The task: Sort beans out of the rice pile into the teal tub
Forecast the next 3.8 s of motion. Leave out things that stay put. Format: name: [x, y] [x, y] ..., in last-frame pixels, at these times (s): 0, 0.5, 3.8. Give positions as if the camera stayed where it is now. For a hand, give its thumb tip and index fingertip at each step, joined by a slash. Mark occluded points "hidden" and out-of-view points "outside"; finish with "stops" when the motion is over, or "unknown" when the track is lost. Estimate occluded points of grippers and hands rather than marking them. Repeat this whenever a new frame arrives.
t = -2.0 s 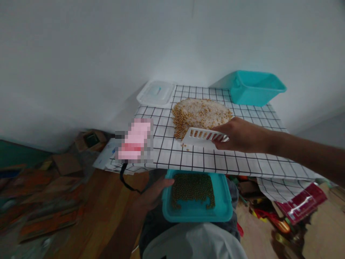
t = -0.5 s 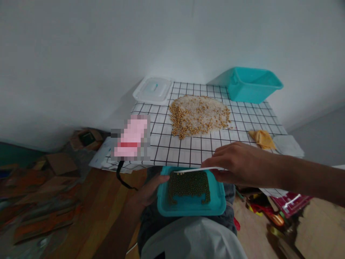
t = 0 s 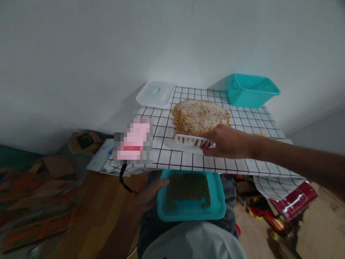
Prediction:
white slotted plastic scraper: [193, 143] [193, 117] [198, 137]
shallow teal tub of beans: [191, 195] [189, 195] [183, 192]
left hand: [171, 180]/[177, 176] [170, 179]/[175, 175] [163, 176]/[170, 174]
right hand: [208, 148]/[203, 148] [201, 120]/[199, 118] [210, 140]/[203, 139]

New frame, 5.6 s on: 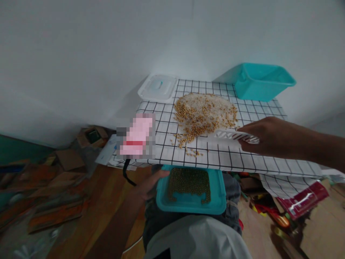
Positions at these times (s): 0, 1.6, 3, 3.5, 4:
white slotted plastic scraper: [232, 138] [206, 142] [255, 220] [246, 215] [216, 121]
shallow teal tub of beans: [191, 190] [193, 191] [206, 221] [195, 210] [187, 203]
left hand: [171, 172]/[177, 172] [173, 174]/[178, 170] [166, 245]/[180, 183] unknown
right hand: [242, 144]/[240, 142] [219, 148]/[217, 149] [261, 217]/[252, 209] [253, 211]/[245, 201] [222, 130]/[220, 116]

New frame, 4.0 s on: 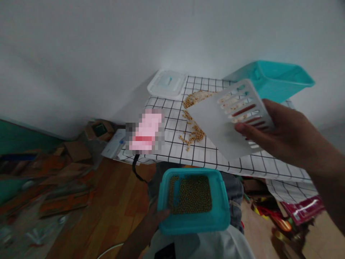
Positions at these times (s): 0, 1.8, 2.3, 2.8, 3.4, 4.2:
white slotted plastic scraper: [232, 120] [219, 117] [237, 133] [256, 150] [245, 158] [249, 141]
shallow teal tub of beans: [194, 201] hidden hidden [223, 191] [222, 191] [218, 192]
right hand: [238, 129]/[236, 115] [227, 116]/[217, 116] unknown

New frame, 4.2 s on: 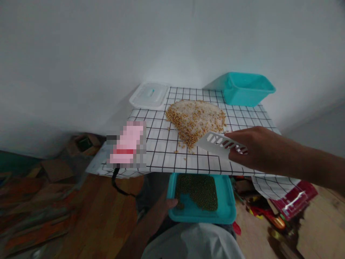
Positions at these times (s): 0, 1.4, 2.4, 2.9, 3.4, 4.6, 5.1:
white slotted plastic scraper: [221, 146] [215, 169] [213, 148] [202, 157] [199, 142] [189, 142] [189, 141]
shallow teal tub of beans: [201, 198] [198, 198] [197, 199] [197, 198] [194, 198] [187, 196] [187, 196]
left hand: [177, 198]/[185, 185] [172, 199]/[180, 185] [171, 200]/[180, 186] [171, 201]/[179, 186] [167, 197]/[174, 182] [162, 198]/[167, 179] [162, 200]/[169, 182]
right hand: [230, 153]/[226, 150] [228, 175]/[226, 175] [225, 153]/[221, 153] [213, 164]/[211, 161] [205, 147]/[204, 145] [195, 145]/[193, 143] [195, 145]/[193, 143]

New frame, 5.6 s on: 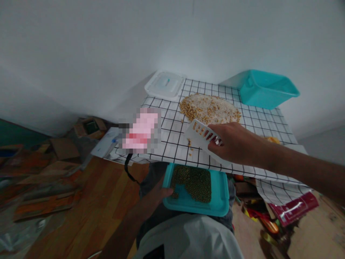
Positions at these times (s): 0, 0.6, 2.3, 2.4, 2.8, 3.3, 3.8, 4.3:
white slotted plastic scraper: [205, 138] [201, 154] [197, 110] [198, 114] [204, 117] [185, 131] [209, 140] [203, 114]
shallow teal tub of beans: [196, 189] [196, 189] [199, 193] [197, 192] [189, 190] [181, 189] [189, 189] [195, 189]
left hand: [171, 188]/[176, 171] [172, 188]/[177, 170] [175, 189]/[183, 176] unknown
right hand: [213, 143]/[210, 142] [213, 161]/[207, 158] [210, 106]/[201, 108] [212, 109]/[203, 110] [216, 114]/[205, 113] [193, 129]/[184, 134] [222, 134]/[207, 140] [211, 115]/[202, 114]

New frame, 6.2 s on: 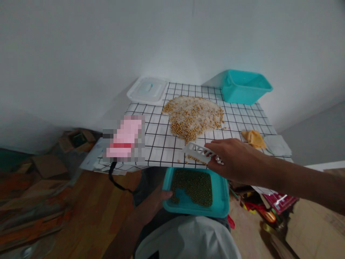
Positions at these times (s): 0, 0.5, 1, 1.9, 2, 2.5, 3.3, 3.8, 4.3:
white slotted plastic scraper: [204, 154] [191, 162] [199, 122] [188, 130] [188, 130] [176, 135] [212, 138] [200, 155] [199, 151]
shallow teal tub of beans: [196, 192] [191, 192] [190, 191] [187, 190] [183, 189] [179, 189] [184, 188] stops
left hand: [173, 191]/[181, 179] [166, 191]/[174, 177] [167, 190]/[175, 178] [163, 189]/[172, 177] [160, 188]/[169, 177] [155, 189]/[163, 184] [163, 188]/[170, 182] [163, 189]/[171, 178] [163, 189]/[171, 177]
right hand: [211, 160]/[209, 158] [202, 168]/[201, 168] [209, 126]/[209, 126] [199, 128]/[192, 127] [199, 127]/[191, 127] [185, 131]/[177, 134] [222, 146]/[212, 140] [210, 159]/[207, 160] [211, 155]/[210, 157]

